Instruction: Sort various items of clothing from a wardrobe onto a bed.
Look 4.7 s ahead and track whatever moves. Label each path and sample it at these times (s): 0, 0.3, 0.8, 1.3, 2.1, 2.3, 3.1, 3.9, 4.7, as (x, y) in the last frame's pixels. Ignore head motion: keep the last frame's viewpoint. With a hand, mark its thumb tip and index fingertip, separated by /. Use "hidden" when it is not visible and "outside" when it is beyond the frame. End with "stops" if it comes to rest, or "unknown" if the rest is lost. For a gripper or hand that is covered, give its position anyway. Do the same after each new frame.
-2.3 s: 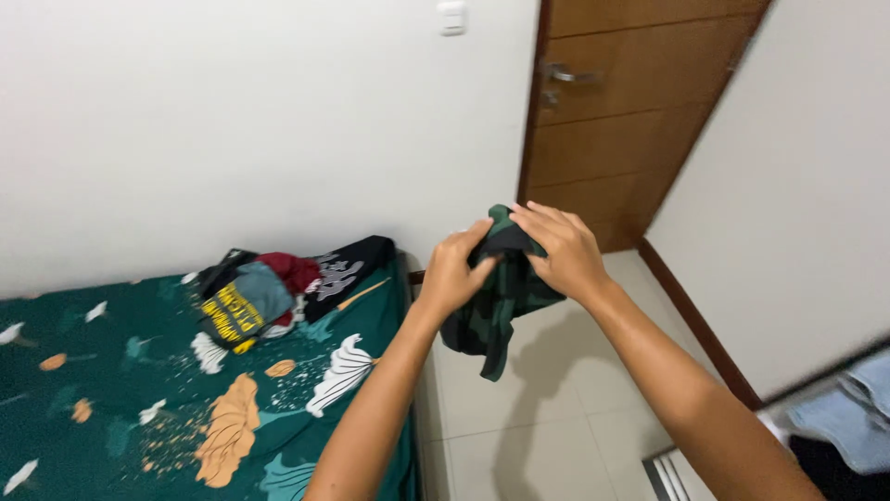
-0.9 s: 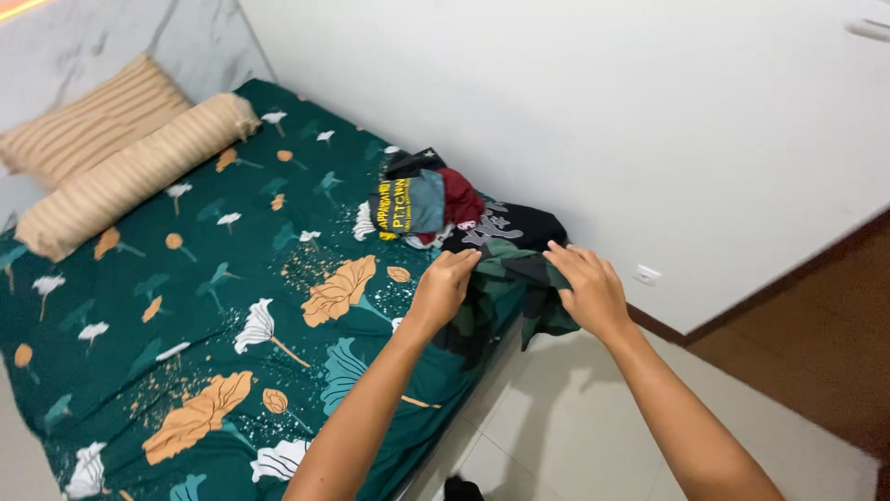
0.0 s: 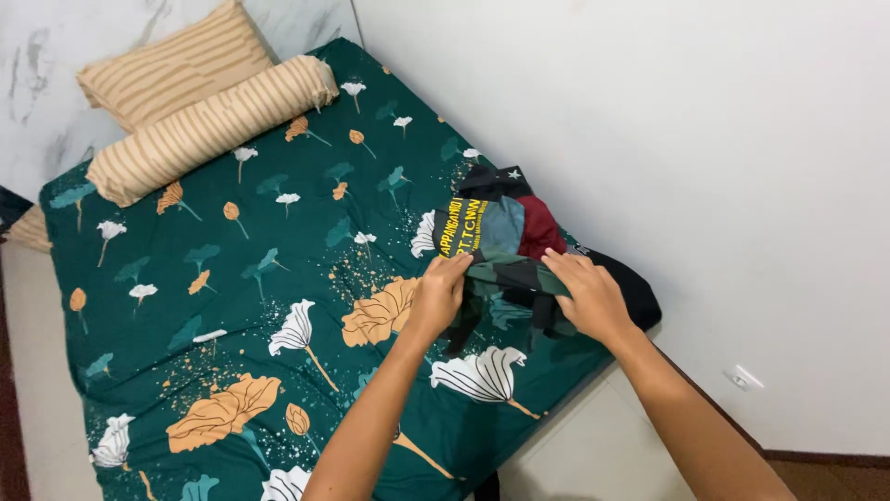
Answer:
green and black patterned garment: (508, 288) (511, 259) (513, 214) (511, 204) stops
left hand: (461, 276)/(470, 256) (466, 248)/(472, 230) (478, 206)/(484, 189) (493, 196)/(481, 189) (502, 210)/(494, 185) (504, 215)/(496, 187) (566, 224)/(565, 190) (685, 308)/(697, 273) outside/(879, 472)
right hand: (561, 298)/(544, 258) (563, 264)/(548, 227) (563, 208)/(551, 180) (551, 198)/(550, 174) (571, 207)/(571, 174) (578, 208)/(581, 173) (648, 249)/(669, 206) (769, 372)/(810, 339) outside

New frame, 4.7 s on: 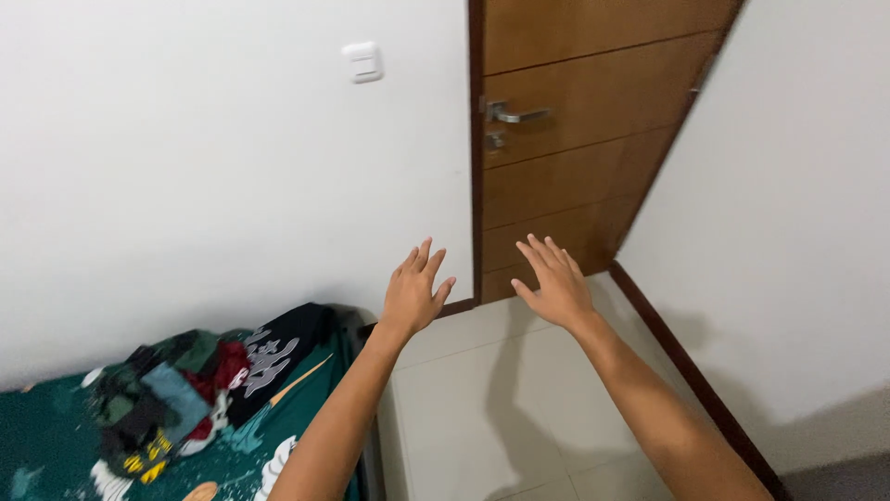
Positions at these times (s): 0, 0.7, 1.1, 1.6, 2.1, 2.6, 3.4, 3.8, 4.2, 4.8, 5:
left hand: (450, 279)/(441, 250) (567, 315)/(568, 276) (659, 357)/(670, 312) outside outside outside outside outside outside outside outside
right hand: (516, 282)/(521, 243) (644, 340)/(669, 299) (750, 410)/(798, 367) outside outside outside outside outside outside outside outside

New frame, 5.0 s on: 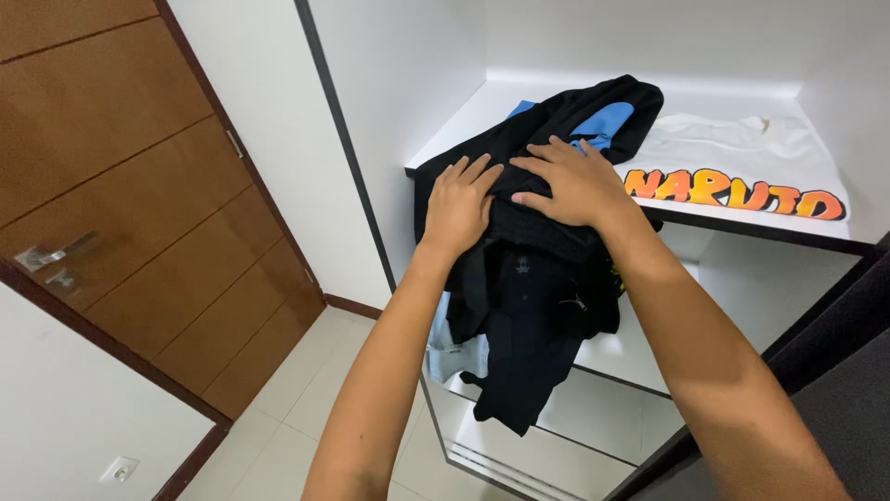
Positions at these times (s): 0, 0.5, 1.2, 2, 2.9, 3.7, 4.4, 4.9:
black and blue garment: (521, 177) (527, 179) (531, 188) (511, 188) (386, 276) (163, 453) outside outside
left hand: (489, 196)/(500, 165) (510, 209)/(503, 151) (510, 207)/(510, 154) (475, 206)/(493, 173) (346, 280)/(351, 235) (150, 457)/(108, 421) outside outside
right hand: (515, 202)/(516, 160) (518, 199)/(519, 160) (508, 216)/(513, 145) (518, 202)/(498, 163) (393, 263)/(350, 231) (185, 397)/(118, 395) outside outside

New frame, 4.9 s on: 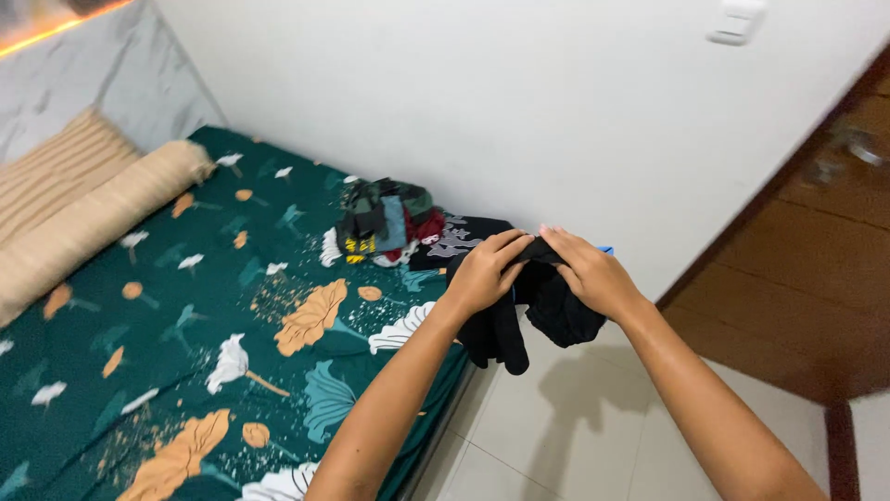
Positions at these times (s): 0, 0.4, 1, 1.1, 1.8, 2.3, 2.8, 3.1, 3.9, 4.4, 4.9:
black and blue garment: (531, 288) (477, 251) (436, 208) (433, 202) (417, 171) (408, 166) (377, 151) (380, 169) (373, 184) stops
left hand: (523, 265)/(531, 237) (464, 242)/(466, 212) (417, 200)/(416, 182) (414, 196)/(412, 180) (398, 178)/(400, 159) (396, 174)/(393, 165) (370, 162)/(363, 150) (382, 182)/(361, 167) (393, 177)/(375, 157) (414, 178)/(392, 152) (455, 182)/(440, 148)
right hand: (558, 266)/(542, 228) (493, 236)/(474, 206) (446, 199)/(428, 175) (443, 193)/(427, 170) (427, 167)/(410, 153) (423, 162)/(408, 153) (394, 148)/(384, 141) (398, 170)/(386, 152) (414, 158)/(404, 137) (434, 163)/(431, 135) (484, 173)/(489, 141)

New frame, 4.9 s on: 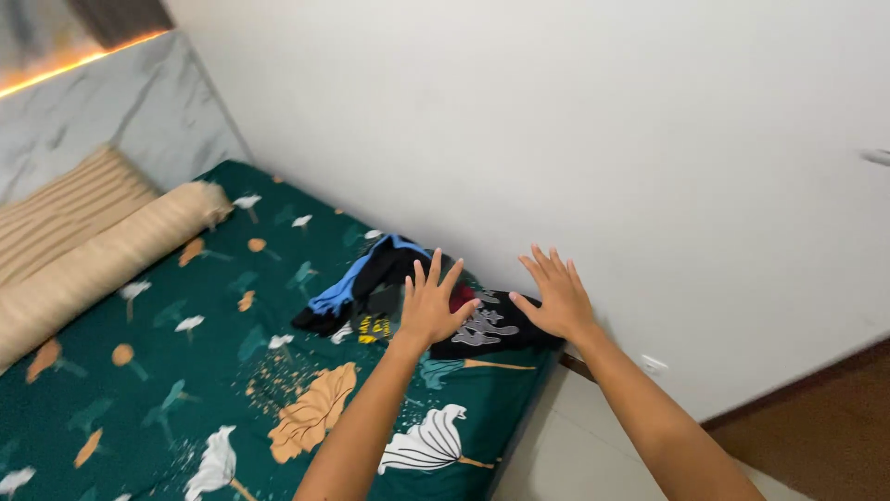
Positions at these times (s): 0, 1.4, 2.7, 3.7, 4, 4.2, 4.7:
left hand: (476, 306)/(459, 260) outside outside outside outside outside outside
right hand: (514, 297)/(523, 256) outside unknown

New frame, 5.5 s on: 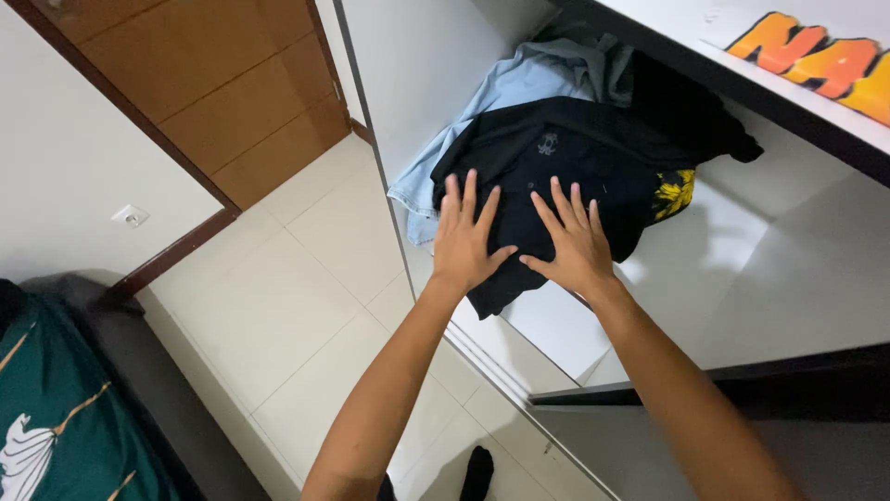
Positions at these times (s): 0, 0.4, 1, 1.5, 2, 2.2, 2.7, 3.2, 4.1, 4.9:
black shirt with small logos: (556, 181) (556, 181) (548, 189) (549, 207) (543, 197) (540, 198) (532, 207) (532, 199) (550, 185) (534, 203)
left hand: (512, 252)/(497, 188) (516, 236)/(515, 185) (496, 235)/(505, 207) (518, 270)/(506, 230) (521, 227)/(503, 183) (504, 217)/(501, 205) (495, 261)/(497, 249) (514, 245)/(498, 205) (526, 182)/(514, 130) (488, 265)/(489, 247)
right hand: (526, 260)/(535, 194) (526, 252)/(527, 196) (531, 239)/(529, 193) (540, 264)/(525, 211) (545, 256)/(540, 209) (539, 254)/(546, 201) (529, 271)/(524, 209) (530, 268)/(523, 225) (532, 254)/(532, 218) (565, 235)/(554, 198)

